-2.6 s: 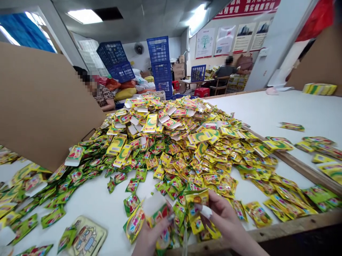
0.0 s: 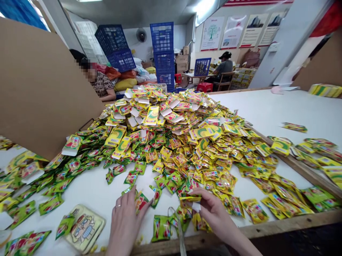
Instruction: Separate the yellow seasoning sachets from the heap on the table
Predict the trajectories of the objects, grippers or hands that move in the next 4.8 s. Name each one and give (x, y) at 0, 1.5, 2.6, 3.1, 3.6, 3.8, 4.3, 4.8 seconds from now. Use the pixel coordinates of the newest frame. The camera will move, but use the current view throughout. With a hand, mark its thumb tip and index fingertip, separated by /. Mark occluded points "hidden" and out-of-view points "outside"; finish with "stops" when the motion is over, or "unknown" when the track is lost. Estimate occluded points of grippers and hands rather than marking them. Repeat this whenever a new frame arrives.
small yellow carton: hidden hidden hidden hidden hidden hidden (139, 136) (152, 188)
bunch of seasoning sachets: hidden hidden (178, 217) (178, 221) (196, 194) (202, 198) (207, 199) (213, 190)
left hand: (150, 203)/(143, 191) (155, 196)/(149, 187) (169, 211)/(171, 212) (176, 223)/(164, 192) (134, 158)/(136, 156) (150, 158)/(154, 155) (142, 137)/(140, 134) (160, 176)/(159, 172)
right hand: (193, 205)/(188, 198) (264, 177)/(265, 167) (179, 210)/(182, 206) (185, 222)/(179, 219) (196, 196)/(195, 200) (199, 200)/(201, 205) (205, 202)/(203, 203) (208, 191)/(208, 193)

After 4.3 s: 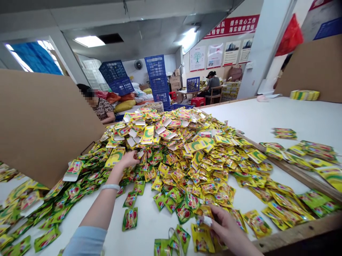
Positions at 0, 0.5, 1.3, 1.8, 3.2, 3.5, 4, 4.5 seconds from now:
small yellow carton: (137, 155) (151, 205) (177, 231) (209, 220) (263, 120) stops
small yellow carton: hidden hidden (195, 145) (195, 145) (195, 145) (195, 145) (201, 169) (180, 209)
bunch of seasoning sachets: (204, 213) (206, 203) (186, 249) hidden hidden hidden hidden hidden
bunch of seasoning sachets: hidden hidden hidden hidden (202, 189) (218, 185) (234, 182) (196, 184)
left hand: (140, 155)/(138, 152) (157, 193)/(156, 190) outside/(174, 206) (202, 217)/(190, 188) (191, 199)/(200, 181) (206, 169)/(205, 157) (212, 170)/(203, 158) (171, 194)/(172, 184)
right hand: (201, 216)/(201, 219) (201, 204)/(203, 206) (203, 255)/(179, 247) (232, 195)/(226, 196) (201, 193)/(194, 192) (224, 190)/(216, 181) (241, 180)/(234, 179) (198, 184)/(199, 186)

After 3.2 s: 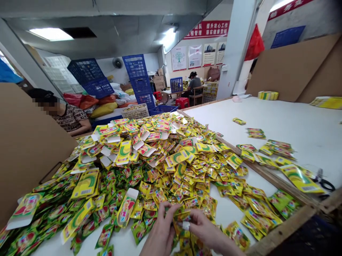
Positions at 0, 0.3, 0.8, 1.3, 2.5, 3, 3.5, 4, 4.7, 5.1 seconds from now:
small yellow carton: (127, 208) (127, 208) (127, 208) (127, 208) (127, 208) (127, 208) (127, 208) (127, 208) (126, 207) (147, 245)
small yellow carton: (177, 158) (177, 158) (182, 189) (162, 241) outside outside hidden hidden hidden hidden
bunch of seasoning sachets: (182, 216) (199, 204) (213, 204) (175, 214) outside hidden hidden hidden hidden hidden
bunch of seasoning sachets: hidden hidden hidden hidden hidden hidden hidden (159, 218) (178, 214) (155, 224)
left hand: (171, 230)/(180, 206) (186, 190)/(185, 175) (191, 193)/(181, 180) (147, 231)/(151, 213) outside/(178, 237) outside/(179, 224) (157, 205)/(159, 195) unknown
right hand: (180, 225)/(173, 222) (205, 211)/(197, 199) (219, 203)/(214, 199) (176, 214)/(178, 213) (183, 251)/outside (199, 247)/outside (201, 206)/(194, 197) (171, 220)/(165, 218) (181, 215)/(180, 212) (161, 226)/(151, 223)

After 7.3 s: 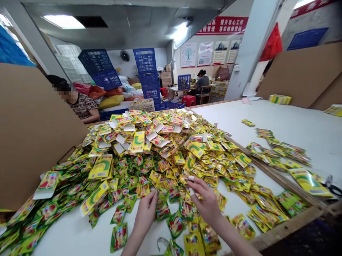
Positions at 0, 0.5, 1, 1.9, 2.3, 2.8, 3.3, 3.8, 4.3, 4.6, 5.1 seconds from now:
small yellow carton: hidden hidden hidden (168, 203) (166, 215) (175, 230) (225, 177) hidden hidden hidden hidden
bunch of seasoning sachets: hidden (172, 216) (187, 209) (187, 196) (187, 189) (184, 222) hidden hidden hidden hidden hidden
left hand: (162, 193)/(166, 196) (175, 230)/(178, 209) (187, 219)/(180, 186) (167, 200)/(169, 196) (175, 211)/(174, 204) (191, 245)/(185, 208) (185, 207)/(183, 191) (168, 187)/(171, 182) (172, 194)/(174, 184) (172, 195)/(173, 186) (177, 195)/(177, 190)
right hand: (191, 192)/(184, 184) (187, 238)/(176, 233) (192, 217)/(186, 202) (186, 222)/(175, 212) (188, 196)/(187, 191) (197, 224)/(178, 223) (239, 183)/(234, 178) (176, 197)/(175, 193) (189, 187)/(192, 191) (196, 189)/(198, 193) (197, 190)/(198, 194)

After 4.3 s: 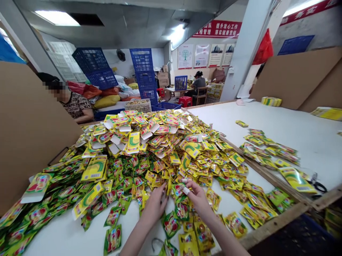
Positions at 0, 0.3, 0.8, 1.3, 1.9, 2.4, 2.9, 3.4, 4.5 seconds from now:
bunch of seasoning sachets: hidden hidden hidden (185, 195) (201, 190) (208, 187) (197, 196) (197, 198) (228, 193)
left hand: (167, 195)/(169, 184) (167, 195)/(169, 186) (172, 195)/(173, 190) (170, 198)/(171, 193) (195, 188)/(194, 183) (204, 181)/(205, 185) (192, 190)/(191, 189) (192, 192)/(190, 190) (215, 153)/(212, 146)
right hand: (184, 188)/(187, 191) (190, 189)/(193, 193) (192, 190)/(193, 194) (190, 192)/(193, 196) (202, 196)/(204, 183) (234, 171)/(236, 160) (240, 141)/(245, 134) (245, 134)/(244, 134) (233, 199)/(226, 189)

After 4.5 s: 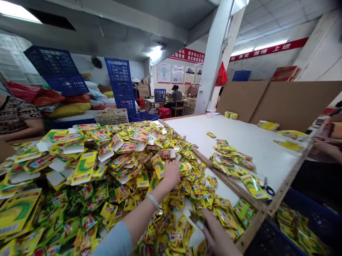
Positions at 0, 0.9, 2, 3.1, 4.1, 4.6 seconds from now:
small yellow carton: (181, 168) (159, 248) hidden hidden hidden hidden
small yellow carton: hidden (156, 202) (156, 202) (156, 202) (151, 251) outside
bunch of seasoning sachets: (197, 216) (170, 229) hidden hidden hidden hidden
bunch of seasoning sachets: hidden hidden hidden (150, 243) (162, 232) hidden
left hand: (184, 171)/(182, 162) outside outside/(155, 247) (147, 236)/(153, 238) outside/(173, 242) outside/(179, 253)
right hand: (203, 223)/(196, 211) (182, 238)/(167, 235) (208, 181)/(203, 171) (157, 255)/(160, 218) (176, 235)/(159, 231) outside

